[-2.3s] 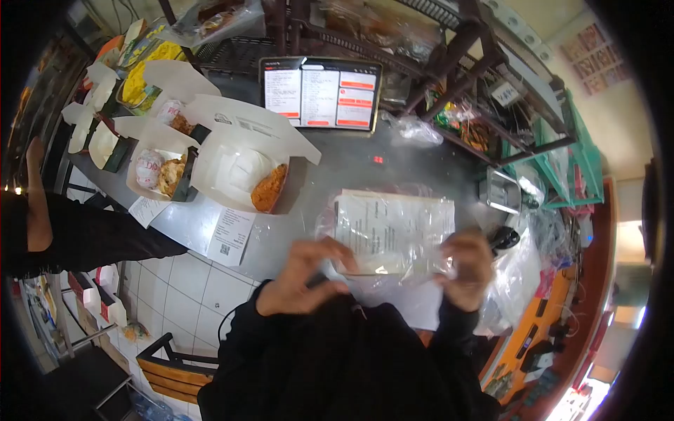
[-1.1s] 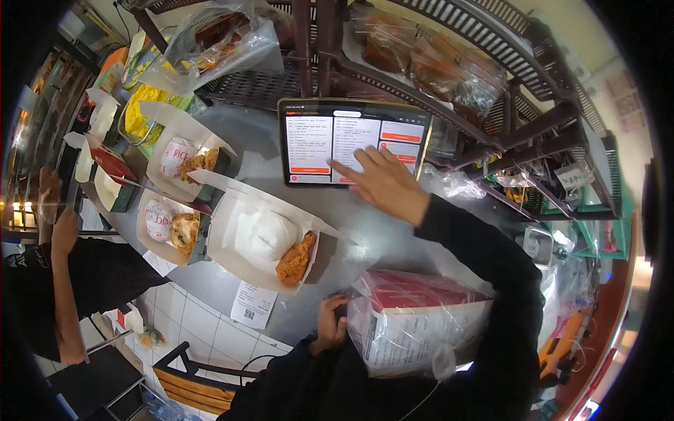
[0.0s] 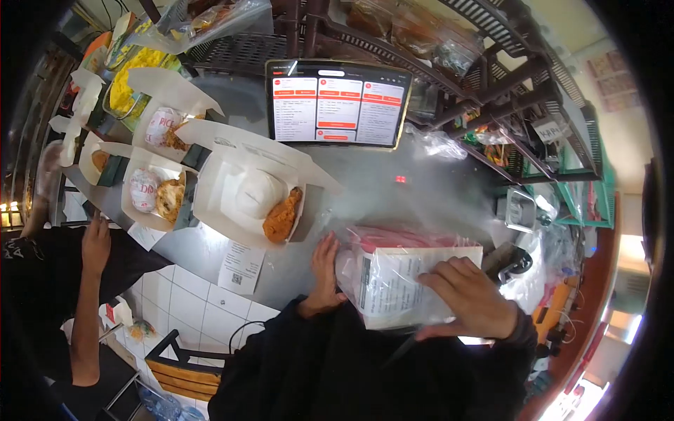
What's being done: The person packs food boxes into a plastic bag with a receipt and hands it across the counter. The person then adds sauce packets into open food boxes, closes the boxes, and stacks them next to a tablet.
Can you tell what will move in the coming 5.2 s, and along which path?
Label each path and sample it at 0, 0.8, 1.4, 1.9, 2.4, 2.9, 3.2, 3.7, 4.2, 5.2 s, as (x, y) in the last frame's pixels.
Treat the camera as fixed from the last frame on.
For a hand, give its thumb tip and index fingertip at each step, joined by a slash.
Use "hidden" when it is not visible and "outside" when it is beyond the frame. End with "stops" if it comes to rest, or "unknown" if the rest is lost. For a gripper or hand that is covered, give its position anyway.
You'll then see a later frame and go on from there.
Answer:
clear bag of stacked red and white food boxes: (405, 279) (451, 299) (502, 398) (535, 335) (539, 341) stops
red and white fried chicken box: (253, 193) (253, 193) (253, 193) (253, 193) (253, 193) (280, 210) (385, 226) (385, 226) (421, 236) (425, 244)
long paper receipt with QR code: (241, 266) (241, 266) (241, 266) (241, 266) (241, 247) (292, 283) (350, 281) (349, 275) (369, 293) (369, 293)
left hand: (358, 287)/(335, 242) (412, 323)/(438, 318) (481, 368)/(498, 361) (431, 343)/(438, 337) (226, 248)/(211, 239) (281, 274)/(275, 257) (342, 284)/(340, 263) (339, 289)/(342, 251) (427, 162)/(445, 141) (427, 240)/(432, 224)
right hand: (425, 321)/(427, 287) (520, 349)/(504, 352) outside (556, 351)/(558, 347) (440, 329)/(450, 318) (329, 246)/(334, 243) (416, 278)/(424, 275) (357, 291)/(347, 279) (494, 197)/(508, 176) (450, 249)/(453, 224)

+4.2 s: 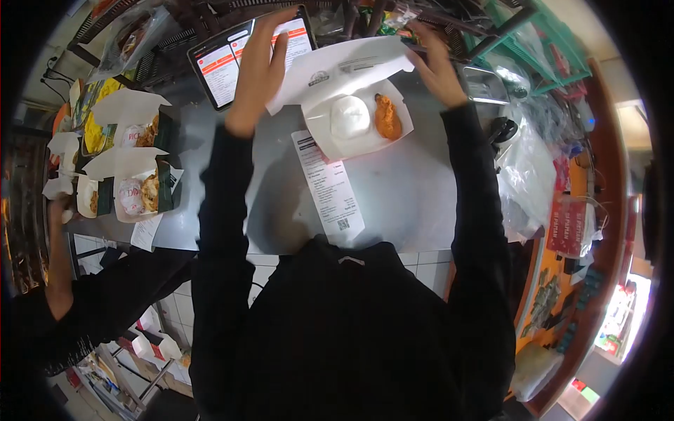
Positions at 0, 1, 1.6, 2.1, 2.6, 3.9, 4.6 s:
red and white fried chicken box: (356, 116) (370, 126) (359, 119) (363, 116) (367, 130) (363, 122) (366, 115)
left hand: (288, 32)/(294, 12) (361, 114)/(360, 99) (366, 84)/(360, 72) (311, 60)/(317, 59) (309, 131)/(312, 98) (356, 181)/(375, 139) (379, 146)/(382, 104)
right hand: (409, 51)/(414, 29) (393, 117)/(386, 94) (386, 84)/(385, 77) (409, 82)/(402, 73) (423, 135)/(415, 112) (400, 162)/(399, 130) (472, 181)/(469, 181)

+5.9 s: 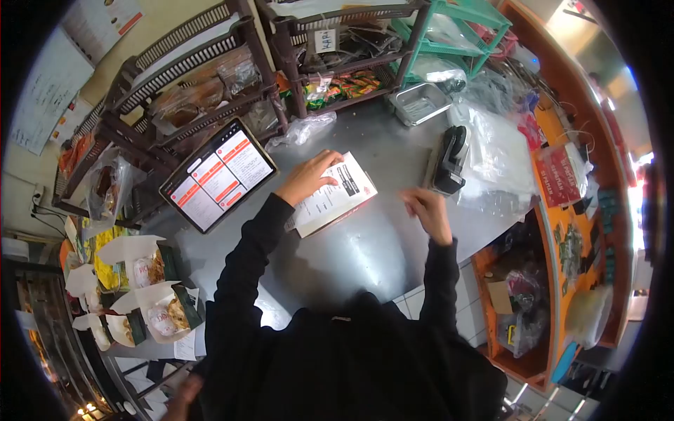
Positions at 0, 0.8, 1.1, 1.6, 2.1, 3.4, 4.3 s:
red and white fried chicken box: (331, 194) (339, 167) (372, 139) (367, 143) stops
long paper receipt with QR code: (331, 194) (343, 162) (378, 137) (371, 137) stops
clear plastic bag: hidden (506, 159) (489, 158) (568, 176) (458, 227) (303, 268) (312, 302)
left hand: (336, 184)/(339, 161) (380, 205)/(366, 177) (422, 186)/(420, 173) (550, 209)/(552, 190) (405, 258)/(396, 239) (264, 293)/(274, 284) (245, 311)/(244, 307)
right hand: (405, 204)/(401, 192) (506, 152)/(505, 146) (500, 172)/(500, 171) (582, 188)/(577, 181) (473, 122)/(458, 126) (269, 301)/(280, 297) (351, 278)/(349, 258)

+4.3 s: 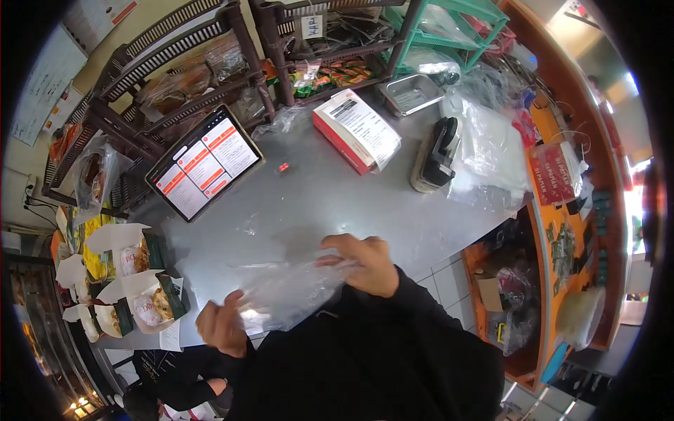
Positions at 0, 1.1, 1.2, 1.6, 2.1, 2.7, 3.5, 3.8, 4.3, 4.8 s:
red and white fried chicken box: (356, 132) (356, 132) (349, 132) (331, 156) (257, 186) (282, 219) (253, 299) (264, 293) (264, 293) (294, 274)
long paper receipt with QR code: (363, 125) (363, 125) (350, 123) (336, 152) (325, 177) (308, 219) (258, 296) (272, 295) (272, 295) (290, 279)
clear plastic bag: (290, 292) (342, 257) (339, 258) (344, 242) (337, 246) (274, 243) (283, 294) (262, 310) (254, 309) (273, 252)
left hand: (222, 300)/(220, 295) (276, 292)/(268, 289) (273, 292)/(270, 288) (259, 268)/(254, 261) (250, 264)/(241, 255) (198, 258)/(182, 242) (147, 367)/(136, 338) (184, 410)/(156, 381) (205, 404)/(140, 363) (261, 261)/(248, 254)
right hand: (330, 267)/(327, 246) (331, 152)/(332, 101) (330, 148)/(331, 97) (319, 169)/(305, 120) (238, 218)/(234, 96) (303, 257)/(265, 212) (399, 343)/(354, 334) (231, 173)/(208, 166) (271, 207)/(236, 178) (314, 227)/(303, 224)

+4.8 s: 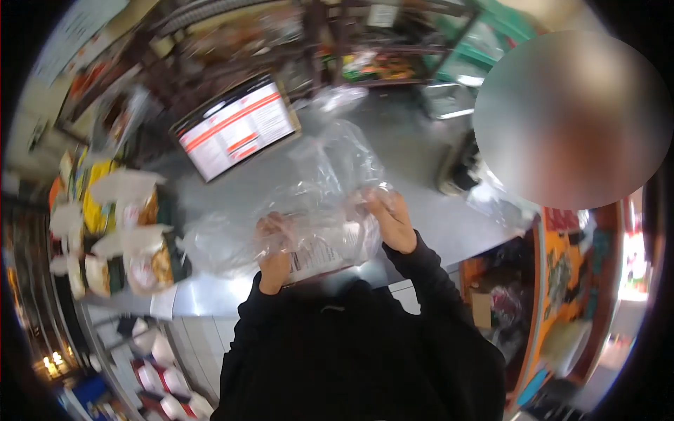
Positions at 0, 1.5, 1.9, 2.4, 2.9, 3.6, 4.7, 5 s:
red and white fried chicken box: (324, 248) (368, 257) (360, 250) (377, 248) (401, 243) (332, 230) (360, 229) (352, 222)
long paper receipt with QR code: (319, 254) hidden hidden hidden (399, 239) hidden hidden hidden
clear plastic bag: (311, 221) (355, 253) (341, 245) (367, 259) (405, 241) (356, 224) (356, 241) (345, 218)
left hand: (290, 231)/(278, 222) (295, 210)/(269, 188) (279, 255)/(236, 188) (293, 234)/(248, 228) (236, 231)/(192, 214) (348, 247)/(344, 205) (366, 236)/(375, 217) (349, 205)/(345, 190)
right hand: (362, 201)/(348, 197) (377, 235)/(379, 233) (322, 229)/(309, 228) (302, 245)/(297, 237) (429, 255)/(415, 241) (375, 203)/(367, 191) (325, 193)/(318, 189) (379, 215)/(379, 201)

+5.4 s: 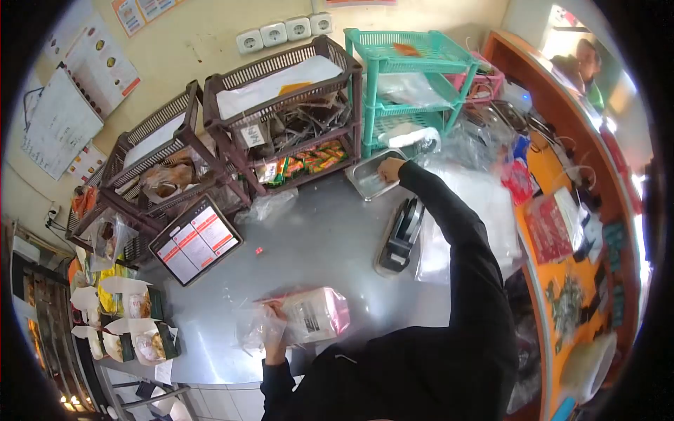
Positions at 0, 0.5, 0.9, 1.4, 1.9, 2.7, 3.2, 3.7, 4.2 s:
red and white fried chicken box: (305, 316) (322, 312) (311, 310) (307, 315) (294, 319) (298, 317) (309, 311) (400, 325) (576, 296)
long paper receipt with QR code: (306, 316) (318, 311) (311, 306) (303, 326) (292, 331) hidden hidden hidden hidden
clear plastic bag: (293, 319) (302, 323) (299, 320) (309, 307) (298, 312) (295, 307) (304, 302) (389, 326) (580, 290)
left hand: (277, 315)/(276, 308) (303, 332)/(290, 316) (287, 330)/(289, 321) (291, 307)/(292, 298) (278, 320)/(271, 309) (281, 323)/(269, 311) (282, 337)/(273, 321) (335, 329)/(327, 313) (469, 314)/(471, 307)
right hand: (384, 178)/(382, 177) (399, 160)/(393, 153) (334, 311)/(335, 305) (309, 333)/(310, 328) (293, 325)/(291, 314) (289, 324)/(286, 314) (300, 319)/(299, 311) (381, 349)/(380, 332) (586, 288)/(594, 281)

